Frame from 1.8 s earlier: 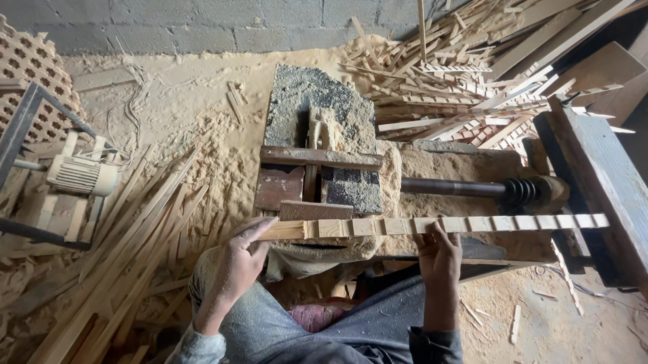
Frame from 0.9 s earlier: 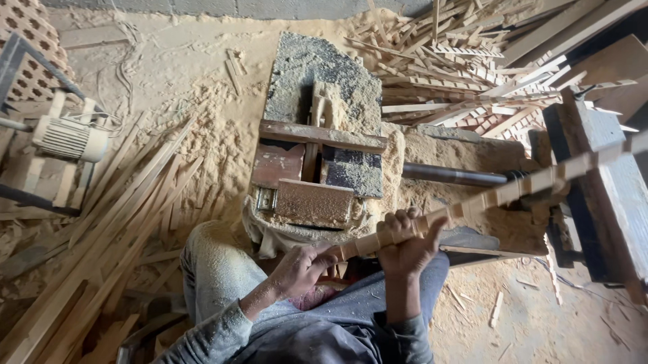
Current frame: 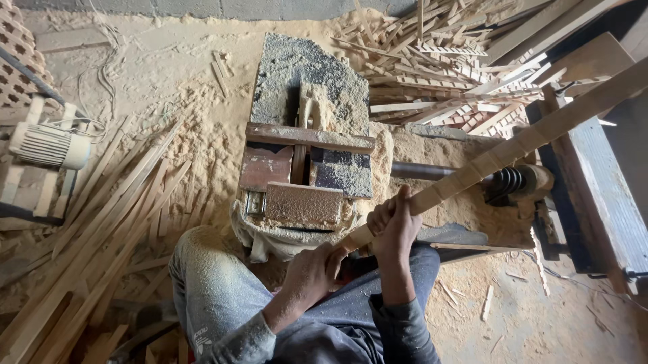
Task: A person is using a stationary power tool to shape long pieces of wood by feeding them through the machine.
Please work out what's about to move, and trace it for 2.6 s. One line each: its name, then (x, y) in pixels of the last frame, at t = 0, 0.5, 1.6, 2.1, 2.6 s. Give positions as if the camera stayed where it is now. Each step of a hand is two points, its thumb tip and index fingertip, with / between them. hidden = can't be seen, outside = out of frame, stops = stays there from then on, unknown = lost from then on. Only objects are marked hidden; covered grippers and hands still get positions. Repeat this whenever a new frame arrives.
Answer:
notched wooden strip: (491, 162) (455, 128) (469, 141) (459, 144) (460, 194)
left hand: (343, 255)/(335, 263) (362, 283)/(345, 271) (341, 270)/(338, 270) (339, 282)/(344, 281) (338, 269)/(337, 260)
right hand: (405, 188)/(394, 211) (395, 182)/(391, 207) (390, 199)/(378, 222) (393, 200)/(385, 223) (415, 207)/(402, 220)

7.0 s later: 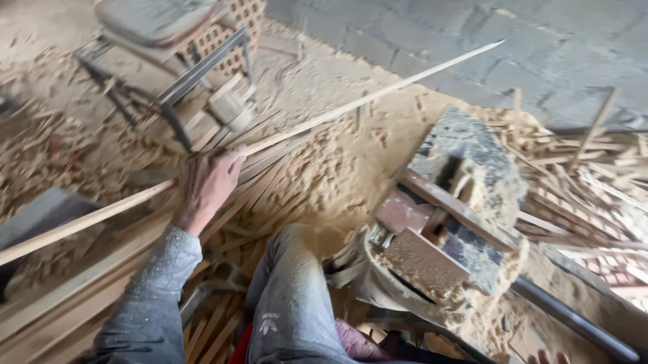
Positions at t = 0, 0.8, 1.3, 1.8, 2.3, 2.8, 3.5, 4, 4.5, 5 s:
long plain wooden strip: (248, 151) (431, 266) (443, 290) (419, 295) (422, 315) (408, 308) (382, 309) (398, 314) (412, 274) (374, 300)
left hand: (240, 159)/(245, 154) (382, 252)/(409, 238) (326, 256)/(322, 246) (334, 266)/(330, 256) (329, 279)/(326, 265) (337, 261)/(356, 260) (338, 296)/(327, 290) (358, 303)/(343, 308) (351, 243)/(357, 234) (355, 293)/(330, 309)

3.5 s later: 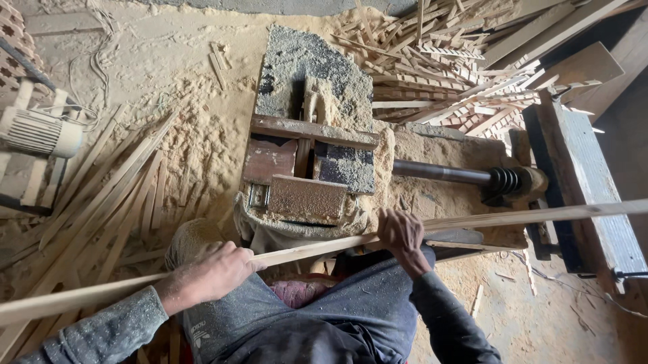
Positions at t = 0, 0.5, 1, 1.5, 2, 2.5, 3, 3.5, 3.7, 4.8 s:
long plain wooden strip: (304, 252) (306, 254) (301, 212) (279, 256) (208, 192) (170, 138) (148, 124) (154, 93) (158, 86) (137, 92)
plain wooden offcut strip: hidden hidden hidden hidden (535, 244) (523, 258) (535, 239) stops
sliding saw table with wooden fence: (312, 149) (312, 149) (312, 149) (312, 149) (312, 149) (312, 149) (314, 147) (317, 108) (316, 104) (308, 120)
left hand: (257, 267)/(246, 267) (267, 266)/(261, 276) (232, 216)/(232, 204) (256, 261)/(243, 288) (207, 205)/(224, 179) (173, 154)/(189, 123) (137, 140)/(163, 108) (160, 107)/(185, 87) (181, 98)/(195, 85) (279, 122)/(275, 94)
right hand: (384, 209)/(388, 227) (439, 189)/(447, 209) (438, 218)/(450, 201) (470, 182)/(466, 183) (403, 265)/(404, 253) (387, 332)/(372, 303) (360, 149)/(359, 126) (359, 106)/(356, 90) (345, 108)/(352, 87) (329, 114)/(352, 109)

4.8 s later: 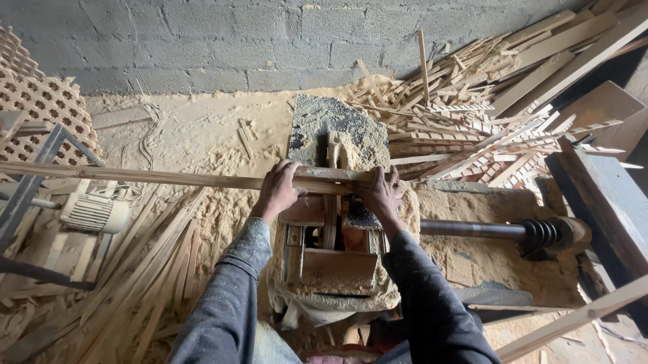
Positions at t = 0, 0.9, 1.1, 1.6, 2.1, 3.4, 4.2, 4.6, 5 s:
long plain wooden strip: (182, 179) (180, 186) (193, 168) (202, 174) (202, 167) (199, 207) (217, 169) (214, 170) (211, 177)
sliding saw table with wooden fence: (332, 189) (332, 195) (332, 179) (336, 178) (335, 177) (340, 216) (338, 178) (339, 179) (339, 188)
left hand: (305, 191)/(300, 167) (307, 198)/(300, 173) (297, 182)/(290, 157) (261, 182)/(261, 174) (276, 180)/(272, 174) (309, 214)/(302, 188) (283, 181)/(276, 165) (315, 180)/(308, 156) (317, 190)/(307, 165)
right hand: (351, 182)/(372, 175) (353, 191)/(372, 181) (351, 174)/(371, 166) (356, 174)/(372, 161) (364, 177)/(375, 163) (368, 206)/(381, 195) (386, 178)/(397, 173) (386, 180)/(395, 177) (371, 187)/(395, 186)

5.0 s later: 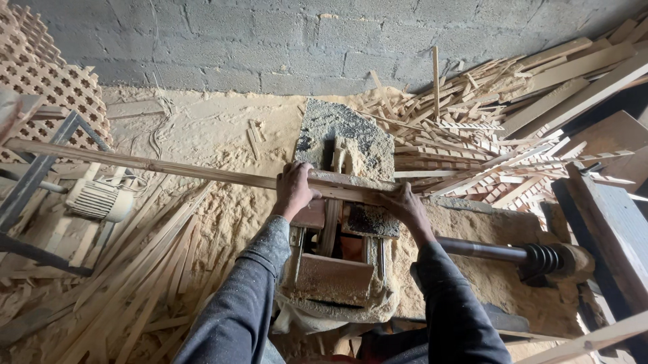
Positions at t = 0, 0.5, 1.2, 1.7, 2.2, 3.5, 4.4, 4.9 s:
long plain wooden strip: (215, 174) (212, 192) (229, 172) (236, 174) (227, 188) (257, 174) (251, 196) (252, 213)
sliding saw table with wooden fence: (340, 195) (341, 212) (342, 190) (342, 193) (343, 206) (343, 191) (341, 211) (344, 226)
left hand: (319, 195)/(311, 169) (316, 211)/(308, 185) (320, 193)/(311, 161) (319, 192)/(311, 165) (319, 206)/(310, 179) (322, 187)/(311, 159) (320, 207)/(309, 182) (318, 225)/(306, 196)
right hand: (372, 196)/(397, 197) (375, 213)/(398, 213) (376, 190)/(405, 184) (377, 198)/(392, 193) (378, 209)/(395, 212) (395, 194)/(414, 188) (376, 209)/(395, 211) (380, 225)/(394, 210)

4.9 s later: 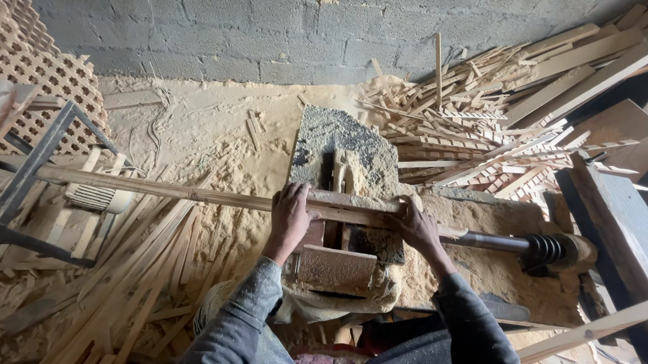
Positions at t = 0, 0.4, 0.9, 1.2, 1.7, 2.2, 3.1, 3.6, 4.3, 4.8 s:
long plain wooden strip: (253, 202) (270, 169) (287, 170) (285, 179) (280, 194) (280, 193) (311, 179) (309, 192) (307, 192) (332, 180)
sliding saw table with wooden fence: (345, 215) (343, 182) (343, 182) (342, 190) (342, 205) (343, 206) (342, 188) (344, 200) (343, 202) (341, 186)
left hand: (320, 214)/(308, 185) (324, 179)/(312, 153) (319, 180)/(311, 154) (318, 187)/(311, 162) (318, 202)/(309, 176) (317, 201)/(309, 175) (319, 183)/(311, 158) (318, 196)/(311, 170) (317, 196)/(309, 168) (317, 183)/(309, 153)
right hand: (382, 214)/(396, 200) (380, 183)/(399, 171) (380, 189)/(393, 181) (379, 193)/(397, 192) (379, 207)/(397, 207) (381, 205)/(395, 202) (378, 190)/(394, 188) (384, 206)/(397, 201) (382, 201)/(394, 199) (396, 191)/(413, 178)

